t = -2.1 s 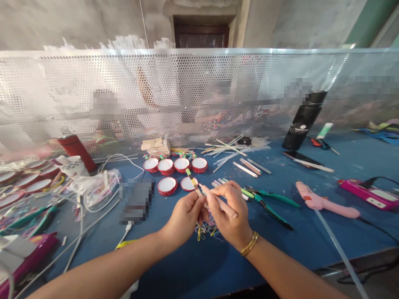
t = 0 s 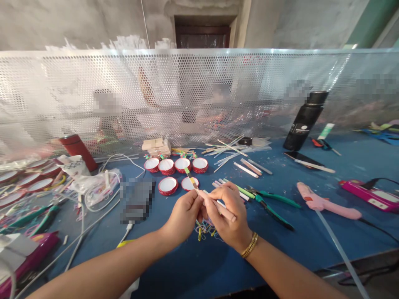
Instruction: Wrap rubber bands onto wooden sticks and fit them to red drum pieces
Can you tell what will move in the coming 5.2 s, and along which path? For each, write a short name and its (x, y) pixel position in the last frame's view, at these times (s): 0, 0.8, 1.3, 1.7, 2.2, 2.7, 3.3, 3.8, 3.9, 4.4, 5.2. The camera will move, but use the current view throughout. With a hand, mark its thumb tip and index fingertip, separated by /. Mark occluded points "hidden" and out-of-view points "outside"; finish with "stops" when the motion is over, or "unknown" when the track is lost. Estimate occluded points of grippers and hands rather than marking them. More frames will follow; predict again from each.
wooden stick with green and yellow bands: (193, 183) (195, 183) (196, 180) (191, 184) (186, 185) (189, 183) (187, 182) (185, 181) (186, 181) (185, 181) (183, 181)
pale pink marker pen: (217, 205) (241, 184) (233, 193) (228, 186) (226, 183) (231, 189) (229, 200) (227, 210) (227, 210) (218, 203) (216, 200)
left hand: (209, 193)/(205, 208) (209, 192)/(208, 202) (208, 188)/(207, 190) (204, 199)/(202, 195) (198, 205)/(194, 202) (209, 191)/(203, 190) (205, 189)/(198, 197) (200, 188)/(190, 199) (201, 190)/(193, 200) (201, 188)/(192, 200) (198, 186)/(192, 202)
right hand: (209, 198)/(209, 201) (230, 179)/(225, 174) (230, 194)/(226, 192) (223, 192)/(218, 193) (225, 191)/(218, 190) (219, 191)/(219, 186) (218, 205)/(211, 192) (223, 209)/(220, 205) (222, 209)/(218, 205) (215, 205)/(213, 203) (218, 204)/(216, 201)

